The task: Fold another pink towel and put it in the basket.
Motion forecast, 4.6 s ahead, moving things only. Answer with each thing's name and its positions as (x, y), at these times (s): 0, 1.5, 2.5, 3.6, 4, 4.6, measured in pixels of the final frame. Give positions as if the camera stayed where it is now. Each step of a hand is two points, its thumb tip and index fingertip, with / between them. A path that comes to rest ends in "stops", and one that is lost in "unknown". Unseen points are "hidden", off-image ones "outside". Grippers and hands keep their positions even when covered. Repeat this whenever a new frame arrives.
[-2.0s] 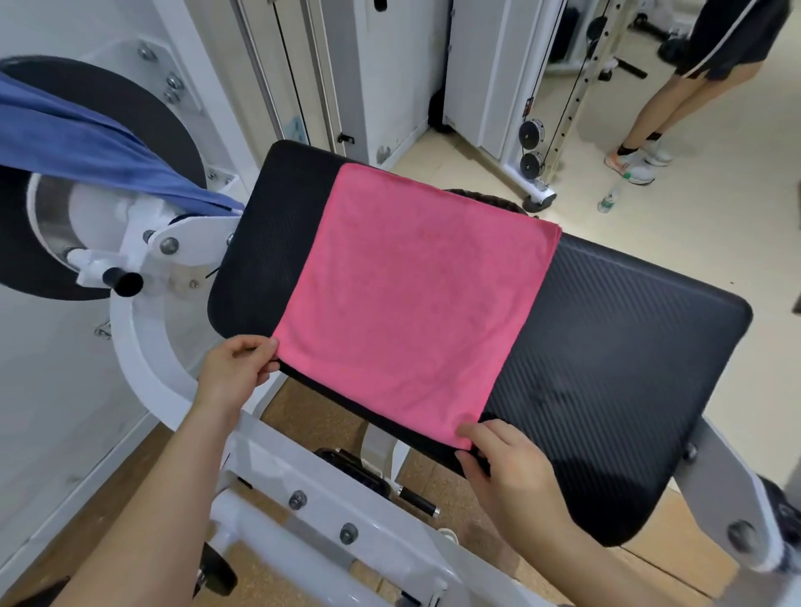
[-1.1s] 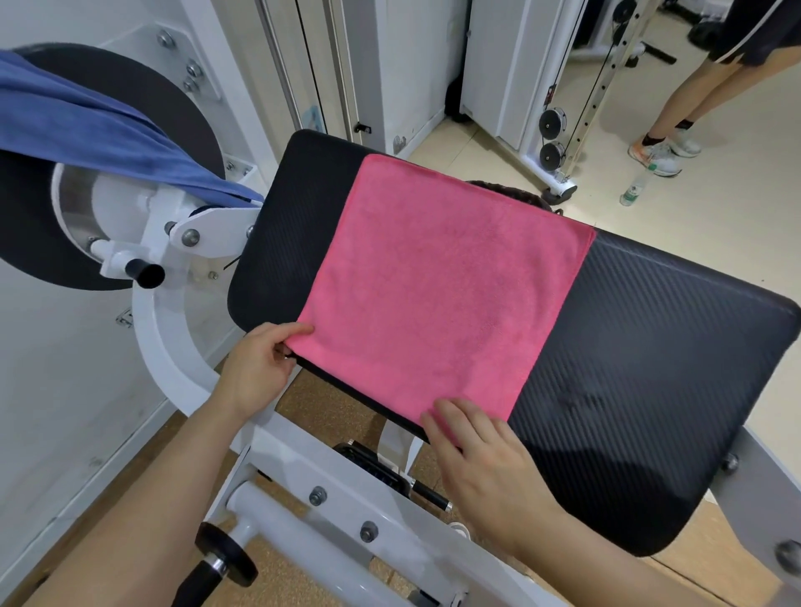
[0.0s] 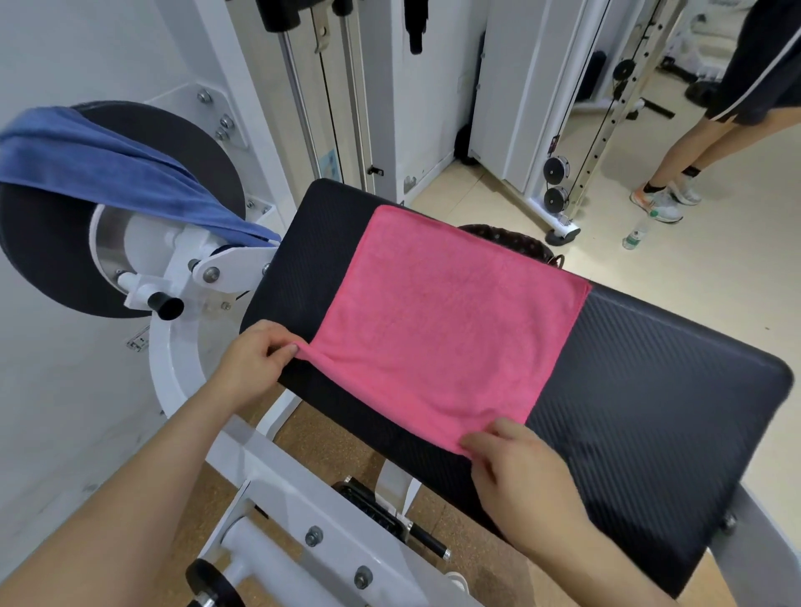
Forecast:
pink towel: (448, 325) (466, 294) (407, 284) (455, 360) stops
left hand: (295, 343)/(309, 346) (384, 223)/(387, 202) (357, 426)/(368, 350) (454, 426)/(437, 377) (481, 421)/(468, 338) (486, 397)/(453, 327)
right hand: (476, 469)/(456, 453) (573, 289)/(566, 282) (488, 189)/(498, 205) (449, 242)/(475, 258) (464, 237)/(461, 229) (455, 291)/(438, 267)

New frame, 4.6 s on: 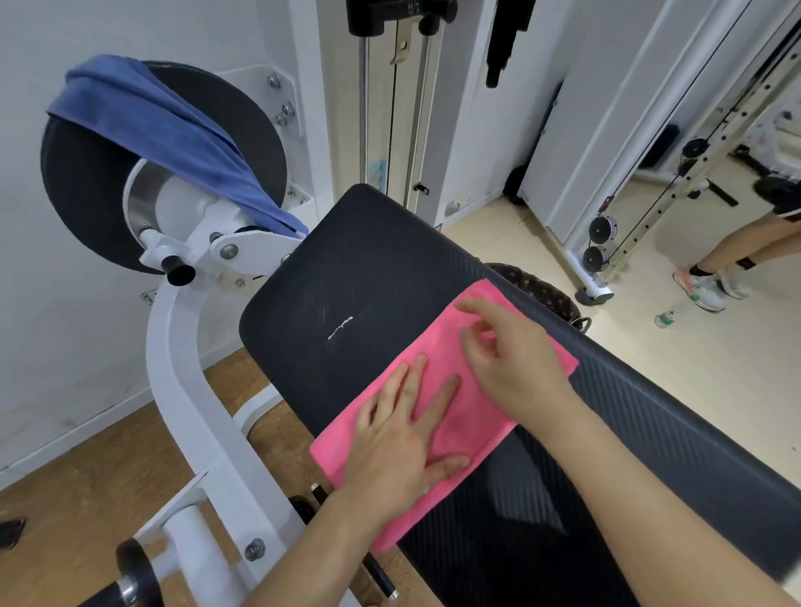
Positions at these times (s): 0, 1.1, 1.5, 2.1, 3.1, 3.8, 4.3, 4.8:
pink towel: (444, 407) (447, 399) (451, 399) (460, 392) (490, 369) (492, 358) (492, 366) (490, 359)
left hand: (472, 454)/(455, 370) (340, 501)/(359, 481) (348, 487)/(360, 477) (335, 472)/(359, 454) (498, 304)/(491, 275) (492, 385)/(500, 316) (480, 368)/(496, 315) (423, 395)/(448, 371)
right hand: (467, 332)/(455, 303) (425, 495)/(412, 464) (368, 549)/(386, 487) (391, 501)/(399, 500) (544, 351)/(539, 356) (494, 382)/(503, 340) (484, 397)/(520, 346) (468, 447)/(491, 385)

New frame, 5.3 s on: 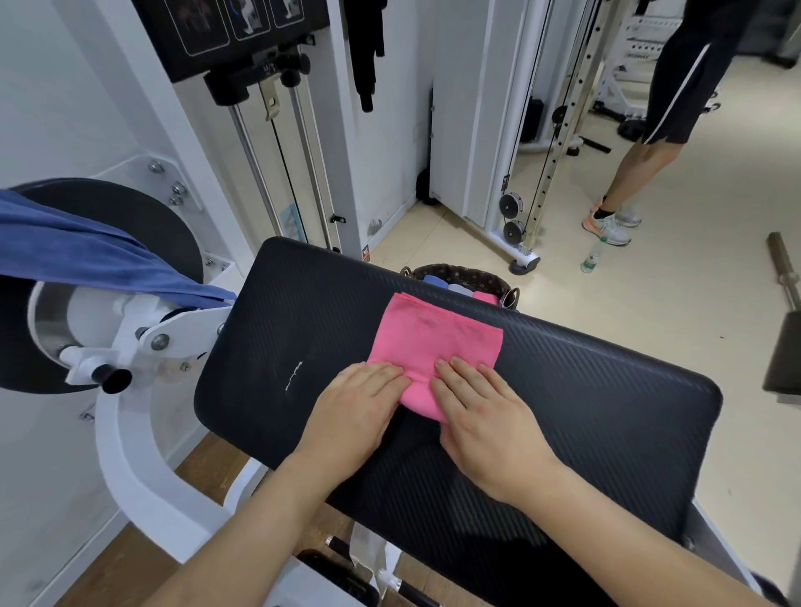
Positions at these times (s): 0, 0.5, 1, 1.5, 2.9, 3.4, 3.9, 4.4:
pink towel: (433, 350) (464, 508) (462, 504) (464, 488) (465, 458) (510, 514) (661, 516) outside
left hand: (396, 399)/(405, 383) (436, 548)/(454, 542) (425, 532)/(433, 518) (432, 479)/(415, 461) (434, 480)/(428, 464) (527, 563)/(479, 458) (652, 518)/(621, 472) outside
right hand: (446, 423)/(442, 387) outside/(485, 560) (494, 540)/(496, 528) (503, 487)/(516, 450) (511, 439)/(510, 434) (512, 511)/(503, 450) (704, 594)/(655, 454) outside

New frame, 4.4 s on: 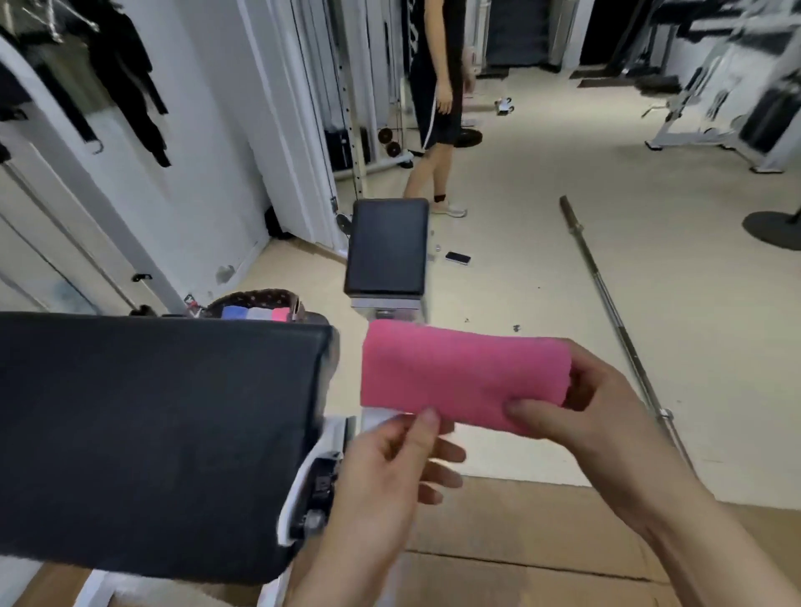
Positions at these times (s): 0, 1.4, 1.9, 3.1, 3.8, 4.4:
pink towel: (463, 375) (507, 206) (441, 194) (243, 312) (241, 327) (242, 325)
left hand: (438, 408)/(457, 430) (523, 181)/(509, 163) (444, 164)/(430, 174) (227, 319)/(216, 319) (234, 322)/(233, 336) (233, 321)/(222, 338)
right hand: (497, 422)/(501, 361) (533, 198)/(514, 188) (450, 173)/(440, 172) (238, 290)/(233, 291) (235, 310)/(232, 320) (235, 301)/(226, 311)

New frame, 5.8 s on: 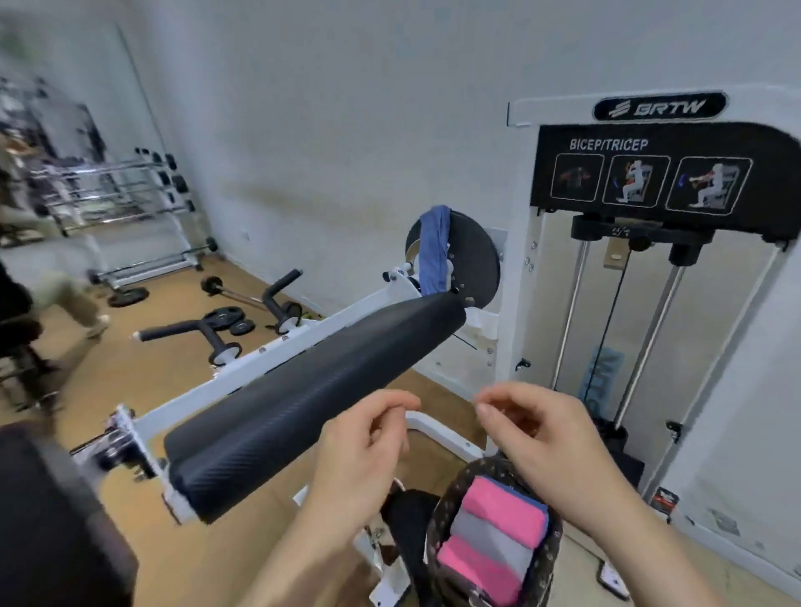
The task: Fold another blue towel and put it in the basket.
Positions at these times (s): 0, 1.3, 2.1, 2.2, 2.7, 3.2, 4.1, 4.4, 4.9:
blue towel: (434, 250) (434, 250) (434, 250) (434, 250) (434, 250) (434, 250) (444, 238) (418, 234) (315, 238)
left hand: (398, 404)/(427, 403) outside (37, 360)/(60, 356) (63, 346)/(83, 343) (155, 280)/(165, 283) (263, 254)/(277, 248) (414, 230)/(426, 222) (393, 197)/(389, 199) (318, 201)/(319, 213)
right hand: (478, 413)/(466, 414) outside (57, 367)/(88, 336) (83, 354)/(110, 333) (175, 296)/(183, 294) (261, 275)/(280, 266) (411, 250)/(430, 236) (410, 246)/(418, 243) (311, 212)/(301, 217)

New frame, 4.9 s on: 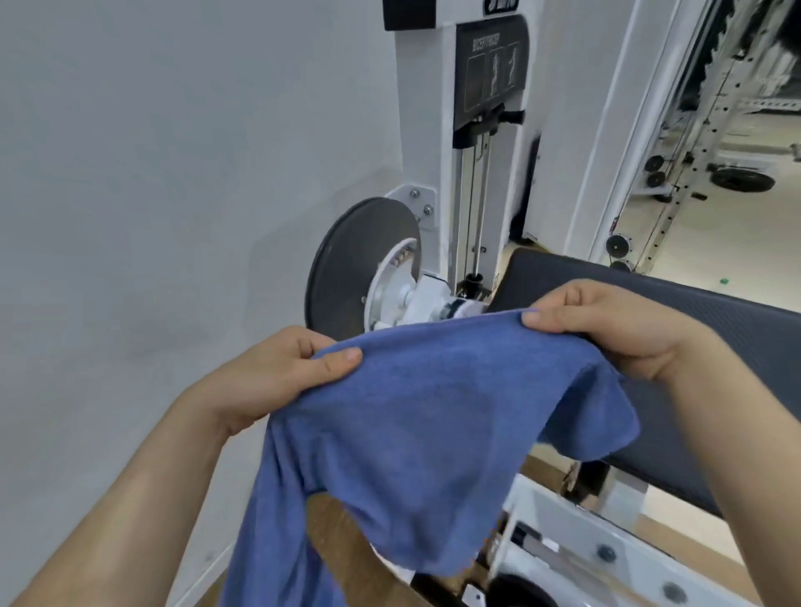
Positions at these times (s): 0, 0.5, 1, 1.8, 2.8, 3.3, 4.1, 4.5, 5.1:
blue towel: (432, 426) (648, 596) outside outside (770, 427) outside outside (772, 417) (766, 421)
left hand: (373, 349)/(353, 397) (436, 464)/(448, 466) (518, 444)/(537, 429) (749, 384)/(756, 377) outside outside (776, 427)/outside (593, 349)/(577, 344) (650, 416)/(668, 392)
right hand: (518, 324)/(542, 352) outside outside outside outside outside outside (706, 326)/(684, 291) (664, 336)/(621, 324)

